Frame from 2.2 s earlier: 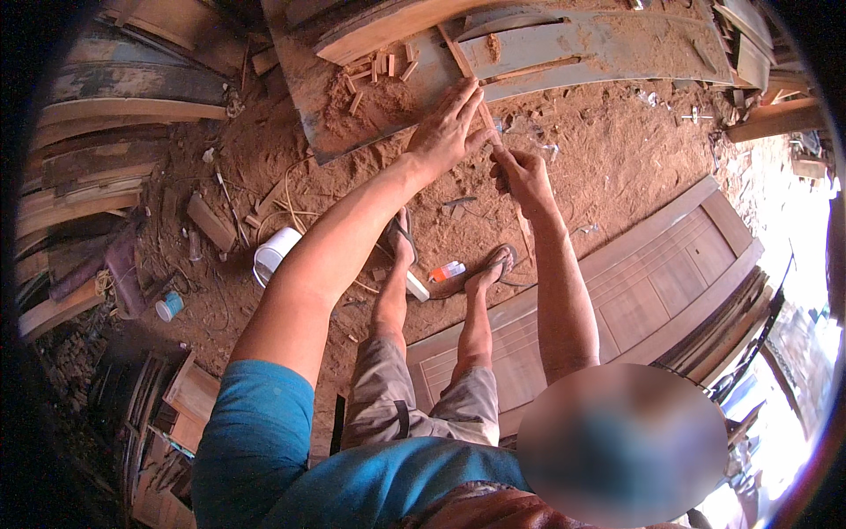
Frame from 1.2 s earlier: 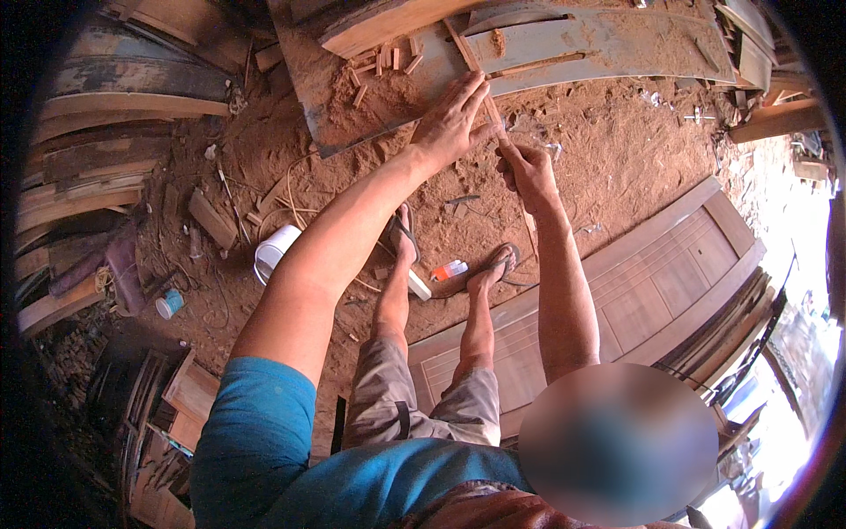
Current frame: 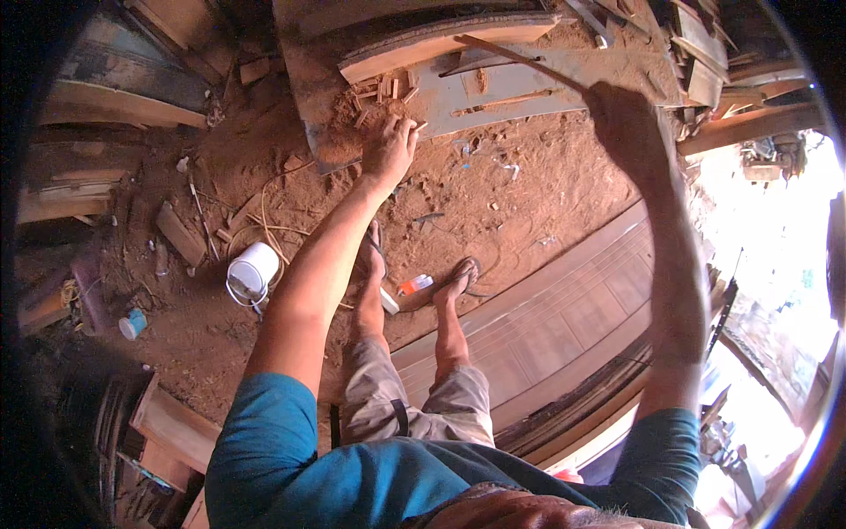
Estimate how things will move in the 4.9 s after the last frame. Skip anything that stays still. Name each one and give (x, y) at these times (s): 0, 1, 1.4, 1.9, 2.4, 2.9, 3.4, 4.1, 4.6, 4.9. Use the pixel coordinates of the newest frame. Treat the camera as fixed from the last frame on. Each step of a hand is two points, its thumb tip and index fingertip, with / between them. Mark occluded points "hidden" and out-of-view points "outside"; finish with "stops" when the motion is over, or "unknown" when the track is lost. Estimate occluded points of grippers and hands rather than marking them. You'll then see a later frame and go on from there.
long thin wooden strips: (582, 90) (505, 153) (469, 160) (468, 156) (465, 157) (468, 153) (475, 151) (479, 149) (495, 146) (476, 171)
left hand: (416, 131)/(408, 125) (381, 123)/(369, 111) (449, 168)/(456, 136) (458, 161)/(457, 119) (459, 155)/(452, 112) (458, 151)/(452, 108) (463, 151)/(459, 106) (392, 40)/(385, 8) (407, 63)/(401, 29) (389, 96)/(390, 70)
right hand: (585, 97)/(595, 101) (513, 164)/(514, 152) (473, 171)/(474, 162) (471, 166)/(469, 148) (468, 153)/(459, 158) (468, 145)/(458, 153) (475, 143)/(465, 154) (476, 137)/(470, 146) (490, 133)/(483, 141) (472, 157)/(465, 164)

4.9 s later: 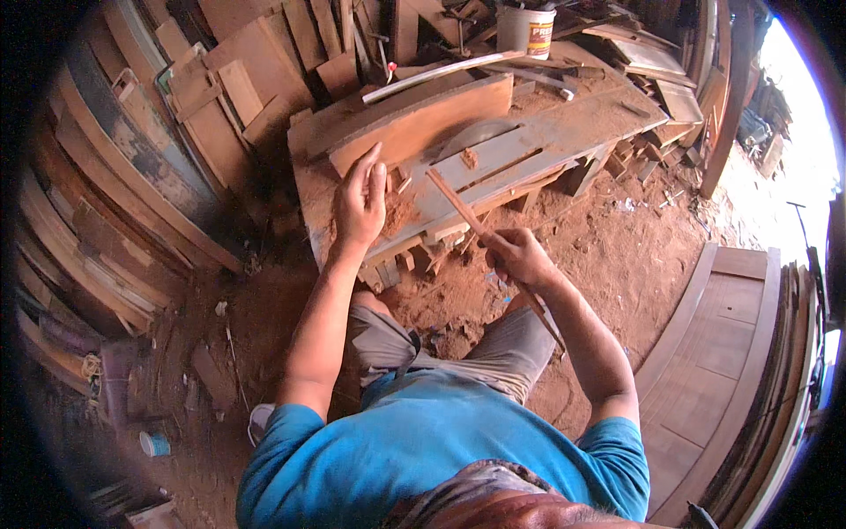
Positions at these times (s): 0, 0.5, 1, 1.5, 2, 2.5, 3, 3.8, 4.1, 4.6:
long thin wooden strips: (496, 254) (481, 223) (486, 222) (490, 221) (505, 220) (491, 237) (478, 221) (477, 224) (476, 220) (483, 220)
left hand: (370, 167)/(368, 147) (395, 152)/(388, 114) (407, 150)/(404, 114) (410, 150)/(410, 115) (407, 149)/(407, 115) (350, 150)/(346, 112) (403, 175)/(406, 154) (461, 220)/(452, 185) (456, 213)/(452, 183) (395, 155)/(394, 118)
right hand: (483, 235)/(482, 252) (465, 203)/(467, 219) (468, 200)/(474, 217) (472, 198)/(480, 218) (479, 195)/(487, 213) (469, 213)/(474, 231) (461, 208)/(465, 222) (485, 232)/(488, 252) (472, 218)/(477, 240) (475, 210)/(480, 234)

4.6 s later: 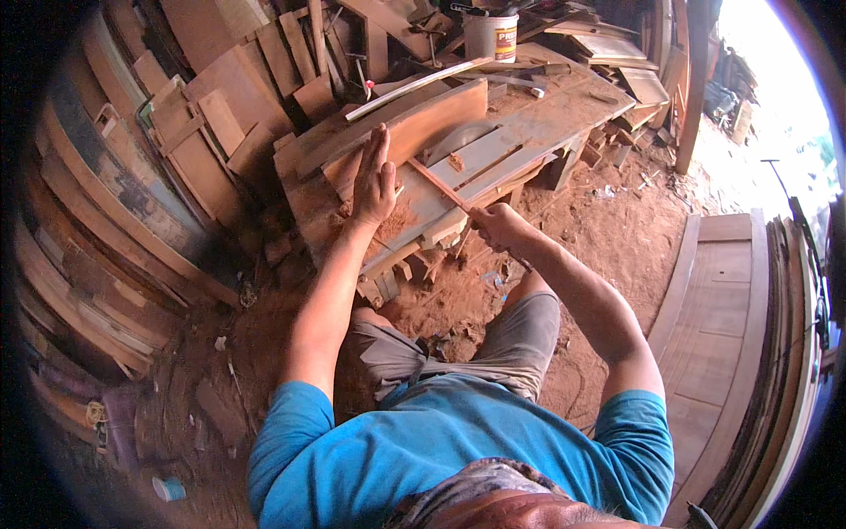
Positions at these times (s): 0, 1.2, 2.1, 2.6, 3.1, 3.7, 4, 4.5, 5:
long thin wooden strips: (477, 217) (483, 212) (488, 191) (457, 71) (427, 104) (441, 59) (464, 57) (432, 99) (451, 85)
left hand: (389, 162)/(384, 128) (396, 162)/(392, 130) (356, 159)/(351, 131) (208, 375)/(223, 367) (291, 240)/(289, 203) (361, 155)/(343, 127) (346, 210)/(321, 193) (345, 213)/(324, 198) (350, 213)/(335, 200)
right hand: (469, 208)/(476, 231) (470, 205)/(482, 226) (495, 198)/(499, 196) (453, 63)/(463, 50) (435, 105)/(445, 96) (442, 51)/(447, 41) (461, 44)/(465, 38) (434, 87)/(434, 84) (445, 80)/(447, 76)

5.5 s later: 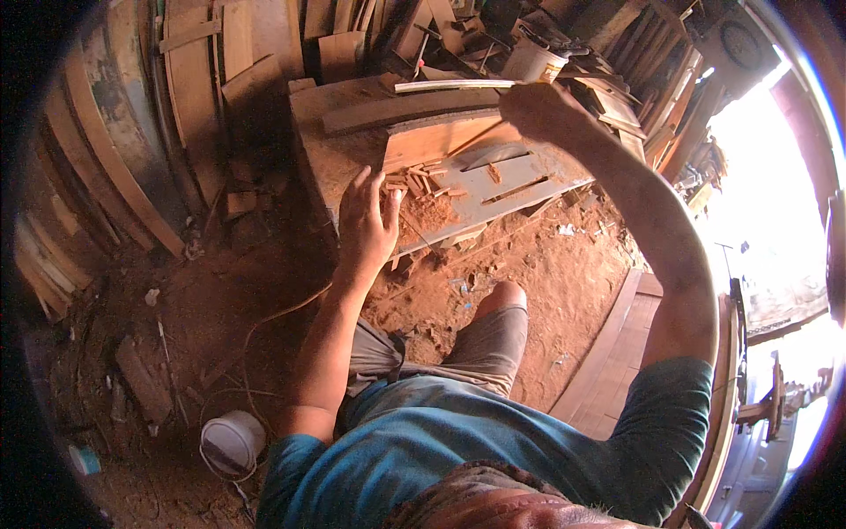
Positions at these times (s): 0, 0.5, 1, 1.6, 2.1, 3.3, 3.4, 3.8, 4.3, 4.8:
long thin wooden strips: (508, 119) (520, 243) (515, 238) (475, 248) (484, 249) (466, 244) (497, 252) (520, 238) (525, 219) (533, 218)
left hand: (403, 194)/(388, 174) (387, 200)/(385, 186) (410, 228)/(406, 221) (464, 200)/(467, 200) (478, 203)/(481, 206) (465, 255)/(461, 256) (393, 267)/(392, 261) (273, 338)/(268, 338) (278, 334)/(274, 338) (274, 275)/(264, 280)
right hand: (524, 118)/(527, 115) (532, 251)/(529, 241) (522, 258)/(519, 250) (483, 272)/(468, 273) (489, 269)/(471, 276) (489, 290)/(493, 274) (499, 284)/(502, 268) (516, 258)/(517, 250) (528, 252)/(531, 242) (533, 249)/(537, 236)

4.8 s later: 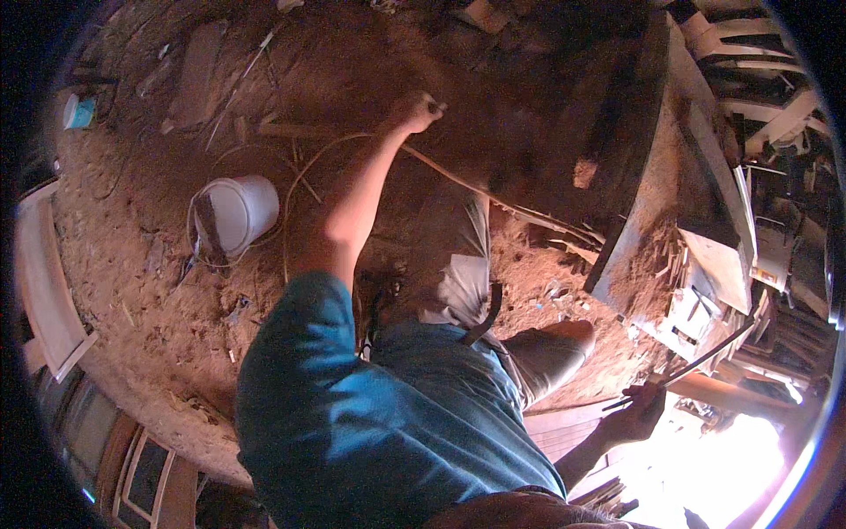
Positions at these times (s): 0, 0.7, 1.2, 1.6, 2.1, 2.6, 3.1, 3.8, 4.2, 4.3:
long thin wooden strips: (675, 376) (690, 375) (683, 388) (677, 407) (661, 425) (684, 380) (691, 363) (614, 370) (620, 364) (630, 357)
small wooden peg: (435, 107) (443, 82) (466, 83) (618, 203) (635, 197) hidden hidden hidden hidden hidden
small wooden peg: hidden hidden hidden hidden hidden hidden (357, 89) (663, 238) (658, 263) hidden
left hand: (442, 109)/(425, 100) (441, 82)/(448, 85) (460, 81)/(471, 76) (641, 229)/(653, 220) (443, 31)/(429, 22) (326, 95)/(317, 84) (361, 84)/(352, 78) (660, 244)/(669, 218) (653, 277)/(666, 259) (660, 290)/(680, 278)
right hand: (652, 391)/(661, 384) (660, 393)/(670, 385) (656, 400)/(668, 394) (646, 420)/(647, 415) (631, 433)/(634, 428) (655, 391)/(659, 387) (658, 385)/(666, 379) (598, 387)/(605, 382) (607, 378)/(612, 374) (622, 369)/(625, 362)

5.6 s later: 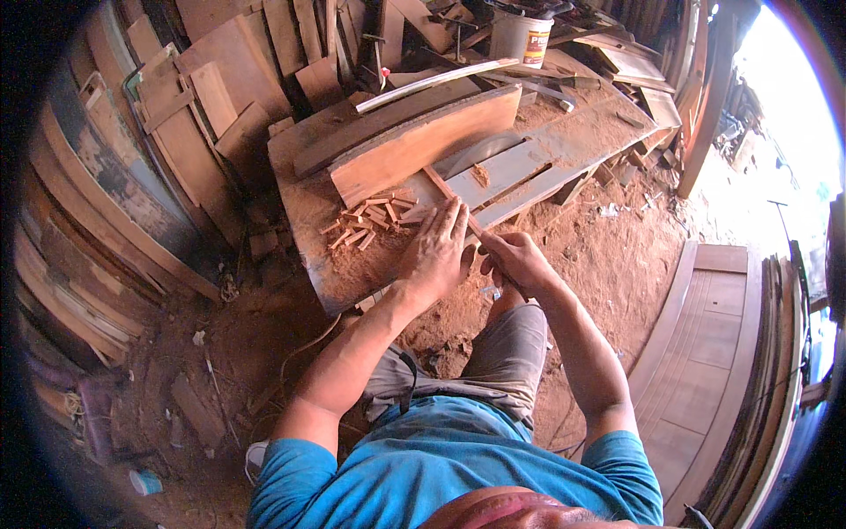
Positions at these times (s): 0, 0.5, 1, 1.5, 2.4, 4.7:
left hand: (469, 245)/(461, 204) (433, 164)/(422, 123) (433, 167)/(430, 127) (434, 167)/(431, 127) (424, 161)/(424, 123) (423, 154)/(429, 114)
right hand: (485, 235)/(482, 258) (480, 228)/(483, 257) (478, 225)/(479, 251) (482, 218)/(483, 244) (491, 223)/(489, 245) (477, 222)/(485, 220)

